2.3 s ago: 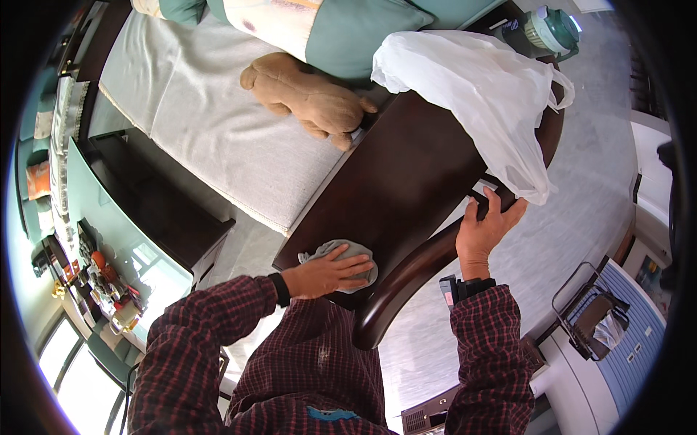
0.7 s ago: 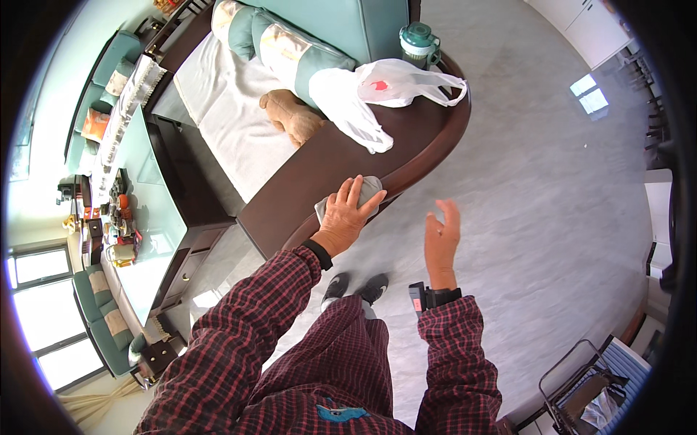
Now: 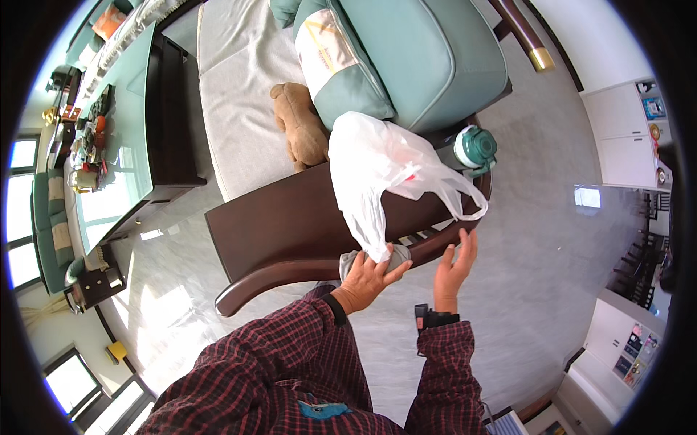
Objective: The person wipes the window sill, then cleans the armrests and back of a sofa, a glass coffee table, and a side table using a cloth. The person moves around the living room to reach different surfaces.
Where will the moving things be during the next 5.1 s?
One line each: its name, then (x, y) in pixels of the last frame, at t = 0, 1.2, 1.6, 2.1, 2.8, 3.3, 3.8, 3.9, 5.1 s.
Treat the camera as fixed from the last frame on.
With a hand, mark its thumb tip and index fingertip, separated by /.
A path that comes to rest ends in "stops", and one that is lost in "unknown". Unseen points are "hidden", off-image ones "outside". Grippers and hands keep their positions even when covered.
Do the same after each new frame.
gray cleaning cloth: (375, 263) (466, 142) (414, 264) (280, 214) (342, 245) (232, 241) (427, 316) (463, 297) (519, 42)
left hand: (379, 280)/(411, 260) (476, 171)/(483, 142) (426, 283)/(444, 264) (281, 234)/(304, 215) (383, 242)/(406, 236) (235, 267)/(243, 240) (428, 327)/(421, 297) (461, 312)/(461, 278) (531, 74)/(524, 28)
right hand: (452, 245)/(461, 229) (516, 224)/(510, 213) (497, 188)/(496, 173) (480, 185)/(489, 164) (483, 188)/(484, 181) (479, 186)/(490, 164) (513, 224)/(514, 209) (526, 234)/(524, 223) (574, 130)/(568, 128)

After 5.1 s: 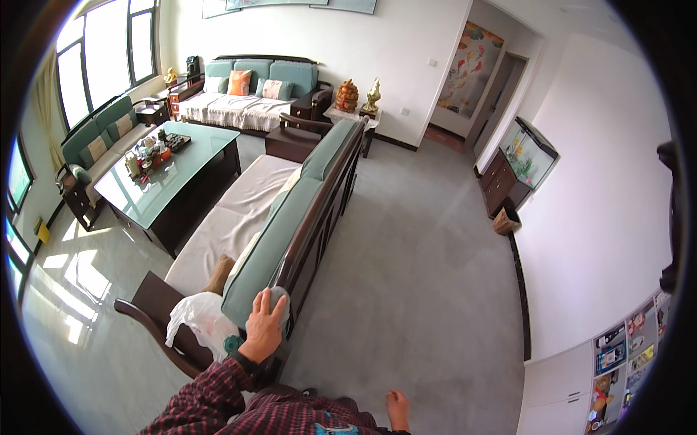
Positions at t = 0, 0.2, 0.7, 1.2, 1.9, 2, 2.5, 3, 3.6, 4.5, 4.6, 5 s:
gray cleaning cloth: (276, 303) (275, 304) (277, 280) (301, 227) (304, 228) (307, 221) (331, 174) (341, 151) (344, 151) (358, 128) (358, 129) (374, 153)
left hand: (279, 324)/(285, 297) (286, 324)/(279, 297) (290, 294)/(279, 267) (310, 243)/(313, 214) (289, 247)/(278, 226) (290, 248)/(276, 231) (259, 251)/(258, 263) (260, 256)/(258, 264) (260, 272)/(258, 278) (272, 237)/(266, 248) (272, 237)/(266, 248) (269, 246)/(262, 254)
right hand: (390, 394)/(390, 391) (385, 357)/(385, 354) (405, 313)/(404, 311) (373, 262)/(370, 256) (308, 244)/(304, 229) (310, 235)/(307, 223) (327, 182)/(329, 177) (341, 154)/(341, 148) (344, 157)/(345, 147) (361, 133)/(362, 127) (362, 135)/(362, 129) (376, 153)/(375, 147)

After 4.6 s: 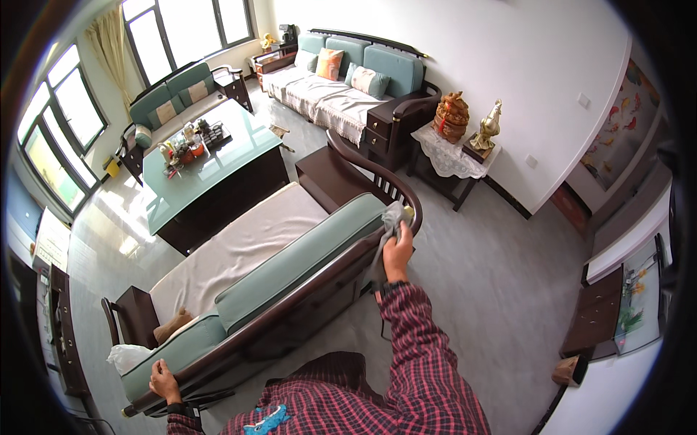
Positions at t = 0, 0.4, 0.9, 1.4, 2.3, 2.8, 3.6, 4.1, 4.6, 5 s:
gray cleaning cloth: (393, 220) (409, 268) (377, 274) (350, 287) (229, 385) (198, 392) (169, 414) (166, 417) (133, 401) (156, 383)
left hand: (161, 360)/(160, 362) (160, 364)/(157, 364) (162, 369)/(159, 368) (162, 363)/(163, 365) (158, 398)/(150, 389) (159, 395)/(151, 384) (143, 408)/(140, 397) (145, 407)/(142, 396) (129, 388)/(132, 377) (135, 393)/(129, 379)
right hand: (394, 236)/(402, 221) (414, 270)/(419, 257) (377, 281)/(379, 263) (349, 297)/(348, 277) (232, 390)/(225, 373) (199, 401)/(196, 385) (169, 412)/(168, 403) (171, 428)/(165, 419) (139, 412)/(132, 404) (162, 394)/(153, 385)

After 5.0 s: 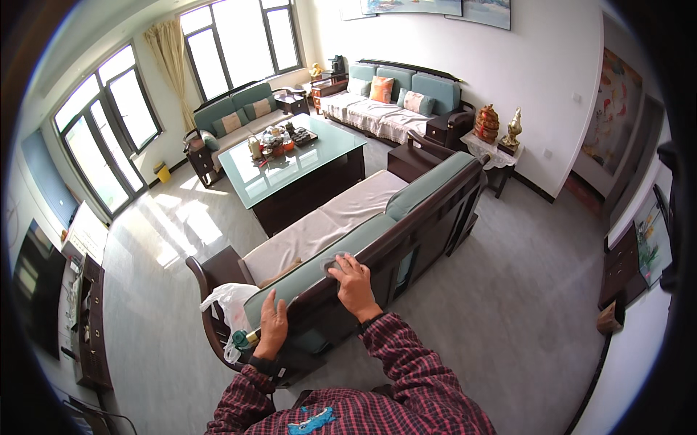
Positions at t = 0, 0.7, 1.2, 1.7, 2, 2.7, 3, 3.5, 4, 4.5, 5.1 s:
gray cleaning cloth: (337, 265) (402, 219) (429, 197) (461, 170) (468, 164) (479, 157) (481, 164) (478, 182) (469, 174) (478, 183) (445, 159)
left hand: (282, 301)/(272, 289) (313, 289)/(305, 282) (318, 299)/(301, 290) (394, 254)/(378, 240) (434, 219)/(418, 200) (423, 229)/(413, 210) (444, 220)/(423, 201) (480, 169)/(467, 160) (470, 159)/(460, 161) (475, 154)/(463, 159) (478, 160)/(474, 165)
right hand: (339, 280)/(330, 271) (402, 234)/(396, 222) (427, 203)/(428, 201) (458, 171)/(459, 173) (469, 164)/(469, 165) (479, 156)/(479, 157) (480, 155)/(477, 159) (479, 181)/(477, 179) (475, 176)/(468, 172) (483, 186)/(476, 181) (450, 162)/(443, 157)

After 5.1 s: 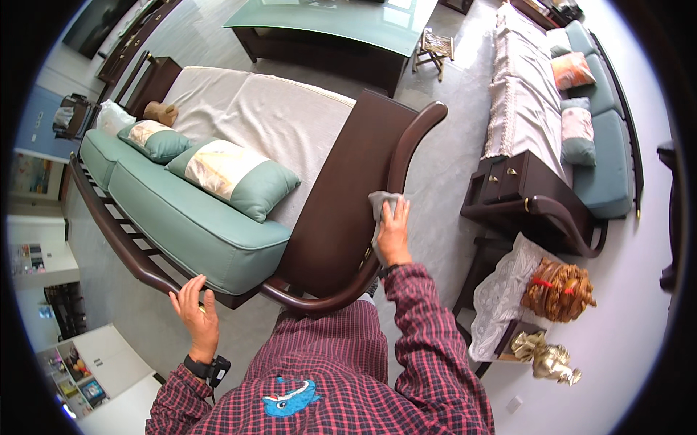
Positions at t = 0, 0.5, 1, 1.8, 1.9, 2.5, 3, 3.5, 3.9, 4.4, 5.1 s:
gray cleaning cloth: (384, 209) (342, 169) (306, 237) (308, 266) (296, 267) (317, 294) (360, 244) (405, 272) (375, 235) (402, 161) (433, 123)
left hand: (213, 291)/(204, 279) (219, 288)/(204, 284) (220, 289)/(206, 285) (223, 285)/(210, 281) (224, 285)/(211, 281) (225, 281)/(212, 276) (246, 299)/(215, 284) (418, 302)/(410, 252) (377, 244)/(361, 234) (406, 178)/(398, 143) (431, 138)/(434, 110)
right hand: (385, 223)/(386, 203) (355, 168)/(357, 153) (313, 249)/(315, 238) (304, 264)/(308, 260) (300, 273)/(301, 266) (328, 309)/(325, 299) (372, 263)/(373, 254) (402, 268)/(402, 255) (430, 247)/(428, 235) (467, 236)/(467, 232) (547, 206)/(552, 200)

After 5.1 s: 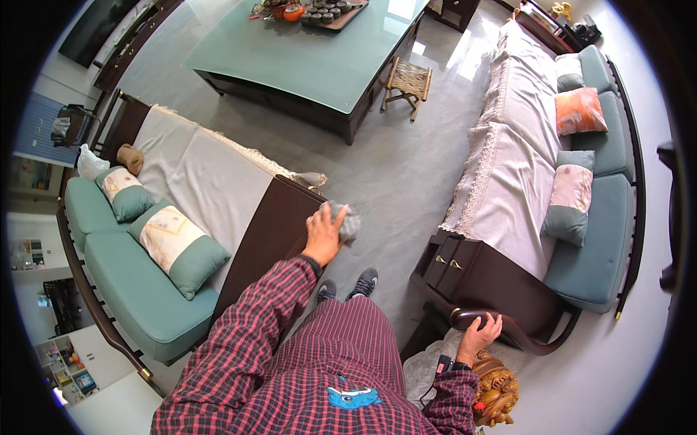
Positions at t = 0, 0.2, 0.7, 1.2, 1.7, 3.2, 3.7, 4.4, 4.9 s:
gray cleaning cloth: (344, 222) (354, 217) (279, 213) (258, 265) (280, 205) (289, 259) (430, 343) (467, 300) (520, 283)
left hand: (342, 237)/(346, 207) (350, 230)/(354, 205) (272, 226)/(279, 202) (260, 291)/(267, 272) (278, 224)/(288, 201) (279, 269)/(290, 245) (424, 350)/(442, 335) (462, 298)/(474, 288) (511, 273)/(527, 276)
right hand: (479, 321)/(488, 315) (473, 297)/(480, 289) (333, 203)/(337, 196) (324, 204)/(330, 200) (333, 205)/(337, 200) (377, 308)/(390, 294) (421, 349)/(444, 336) (459, 302)/(481, 295) (516, 329)/(520, 335)

